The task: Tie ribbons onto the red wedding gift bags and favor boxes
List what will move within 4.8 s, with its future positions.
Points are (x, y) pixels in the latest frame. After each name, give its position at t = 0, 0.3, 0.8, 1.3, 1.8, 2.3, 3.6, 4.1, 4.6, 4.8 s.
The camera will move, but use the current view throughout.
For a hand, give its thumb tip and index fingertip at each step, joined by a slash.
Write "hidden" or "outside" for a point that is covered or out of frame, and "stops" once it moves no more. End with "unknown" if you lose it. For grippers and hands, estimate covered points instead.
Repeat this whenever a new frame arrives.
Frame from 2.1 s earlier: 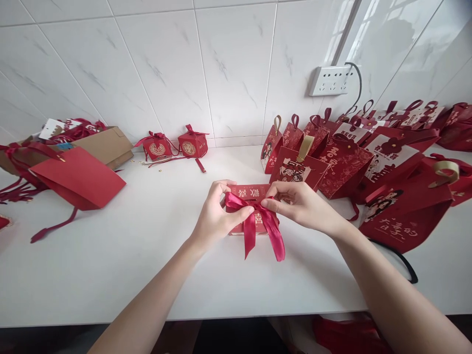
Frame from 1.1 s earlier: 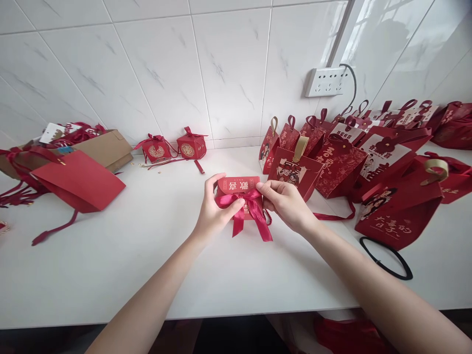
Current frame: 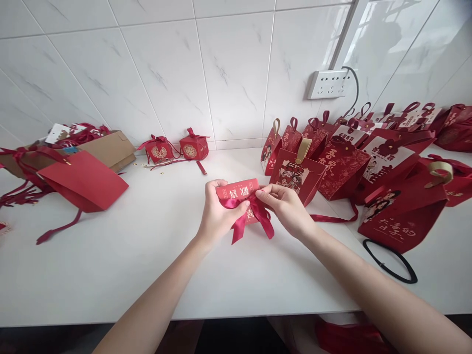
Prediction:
left hand: (246, 202)/(225, 187) (245, 202)/(224, 188) (246, 203)/(224, 186) (246, 202)/(224, 186) (246, 203)/(225, 186) (245, 205)/(246, 204) (243, 204)/(244, 205) (245, 205)/(244, 199) (247, 206)/(223, 169) (248, 211)/(226, 169)
right hand: (255, 190)/(261, 200) (255, 189)/(261, 202) (260, 187)/(261, 195) (262, 196)/(262, 199) (262, 199)/(259, 201) (256, 201)/(261, 207) (256, 202)/(267, 210) (254, 191)/(260, 193) (259, 186)/(259, 187) (261, 181)/(261, 190)

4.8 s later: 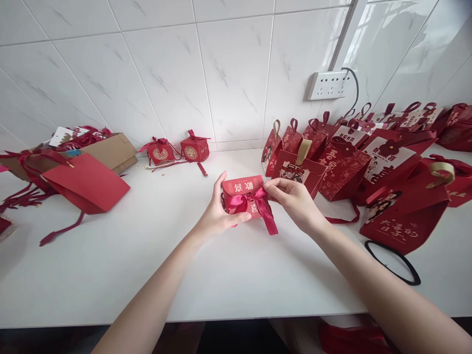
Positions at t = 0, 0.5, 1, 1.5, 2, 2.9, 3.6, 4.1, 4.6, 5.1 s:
left hand: (249, 212)/(226, 171) (232, 191)/(229, 173) (230, 192)/(220, 195) (229, 192)/(225, 203) (234, 195)/(230, 204) (234, 195)/(229, 201) (228, 192)/(225, 199) (227, 191)/(224, 199) (230, 189)/(223, 201) (226, 190)/(226, 198)
right hand: (262, 182)/(261, 191) (263, 182)/(266, 191) (253, 194)/(270, 202) (261, 189)/(272, 198) (260, 193)/(272, 199) (260, 192)/(271, 192) (263, 191)/(270, 192) (263, 188)/(274, 191) (257, 196)/(259, 191) (262, 195)/(269, 199)

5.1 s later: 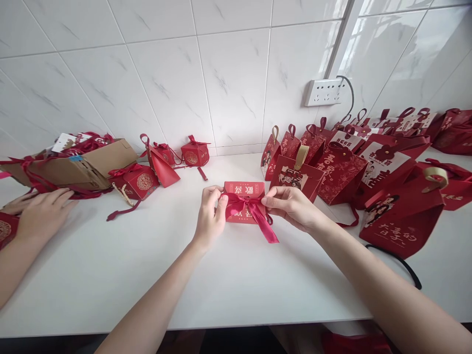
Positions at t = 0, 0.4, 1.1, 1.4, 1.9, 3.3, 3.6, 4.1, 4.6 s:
red favor box with satin ribbon bow: (245, 203) (244, 203) (243, 210) (241, 209) (238, 199) (229, 199) (230, 199) (232, 201) (237, 203)
left hand: (226, 195)/(226, 203) (224, 195)/(224, 204) (234, 196)/(224, 198) (238, 213)/(232, 191) unknown
right hand: (261, 200)/(269, 204) (261, 199)/(269, 203) (259, 220)/(273, 226) (263, 224)/(272, 227) (260, 216)/(266, 219) (262, 227)/(270, 229) (254, 221)/(266, 217) (250, 214)/(247, 215) (257, 192)/(258, 201)

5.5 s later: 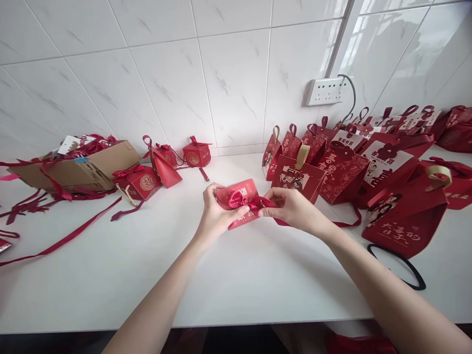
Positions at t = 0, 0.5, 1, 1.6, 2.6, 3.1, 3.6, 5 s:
red favor box with satin ribbon bow: (239, 203) (237, 204) (238, 204) (240, 202) (246, 200) (247, 201) (248, 205) (248, 209)
left hand: (246, 208)/(223, 190) (243, 203)/(221, 190) (244, 204)/(223, 191) (236, 201)/(233, 200) (234, 196)/(227, 199) (232, 193)/(224, 194) (233, 194)/(220, 197) (225, 187)/(228, 193)
right hand: (256, 211)/(267, 210) (262, 212)/(274, 213) (257, 209)/(256, 213) (257, 193)/(259, 202) (265, 193)/(266, 194) (266, 190)/(263, 191) (265, 189)/(267, 192) (263, 218)/(263, 177)

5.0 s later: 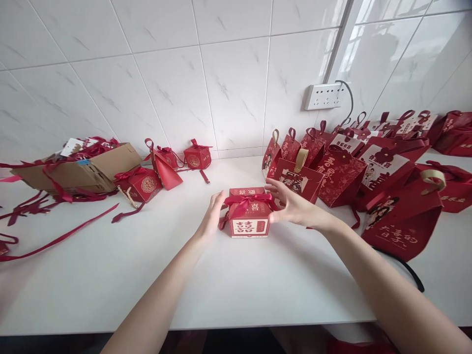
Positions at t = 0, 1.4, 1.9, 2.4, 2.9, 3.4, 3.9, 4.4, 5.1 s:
red favor box with satin ribbon bow: (248, 211) (241, 206) stops
left hand: (225, 190)/(228, 195) (246, 206)/(227, 188) (247, 206)/(227, 187) (246, 213)/(226, 189) (245, 211)/(224, 191) (245, 204)/(221, 190) (245, 204)/(221, 190) (251, 209)/(224, 190) (249, 210)/(223, 190)
right hand: (263, 220)/(263, 180) (259, 209)/(269, 221) (262, 211)/(267, 226) (260, 222)/(266, 227) (267, 223)/(271, 223) (267, 220)/(258, 223) (257, 208)/(268, 228) (259, 206)/(256, 208) (257, 213)/(255, 210)

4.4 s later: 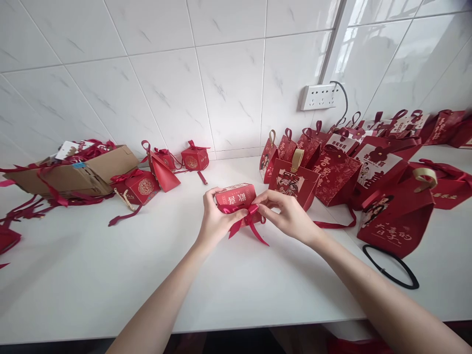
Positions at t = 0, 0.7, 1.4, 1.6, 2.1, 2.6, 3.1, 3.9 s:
left hand: (248, 209)/(222, 191) (247, 211)/(220, 191) (245, 214)/(221, 191) (244, 209)/(219, 190) (242, 208)/(219, 191) (241, 210)/(222, 190) (241, 208)/(220, 189) (219, 191)/(226, 181)
right hand: (256, 206)/(253, 209) (254, 214)/(252, 211) (255, 199)/(260, 207) (253, 199)/(258, 208) (249, 202)/(256, 209) (251, 206)/(247, 190) (251, 205)/(251, 184) (256, 197)/(250, 190)

